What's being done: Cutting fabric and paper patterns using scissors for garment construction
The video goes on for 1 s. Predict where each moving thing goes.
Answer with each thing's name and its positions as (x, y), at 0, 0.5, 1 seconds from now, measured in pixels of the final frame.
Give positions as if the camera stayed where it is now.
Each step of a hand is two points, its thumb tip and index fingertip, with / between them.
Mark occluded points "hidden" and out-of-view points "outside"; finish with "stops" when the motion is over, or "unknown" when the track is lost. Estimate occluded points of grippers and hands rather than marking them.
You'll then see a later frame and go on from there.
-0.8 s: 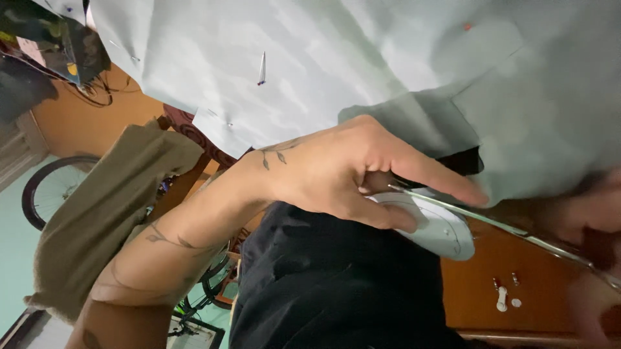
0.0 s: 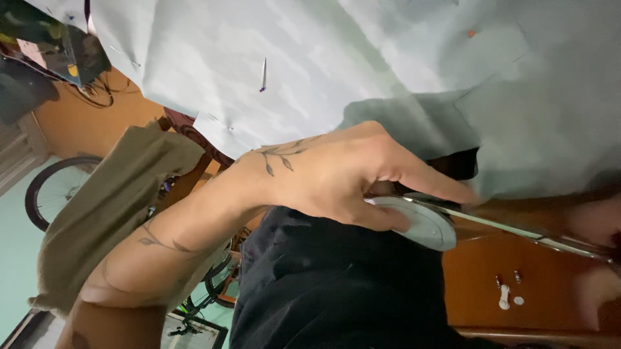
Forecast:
metal scissors: (529, 236) (547, 216) (563, 198)
small rounded white pattern piece with fabric: (425, 224) (417, 221) (402, 242)
left hand: (409, 228)/(476, 197) (404, 218)/(474, 198) (385, 237)/(458, 197)

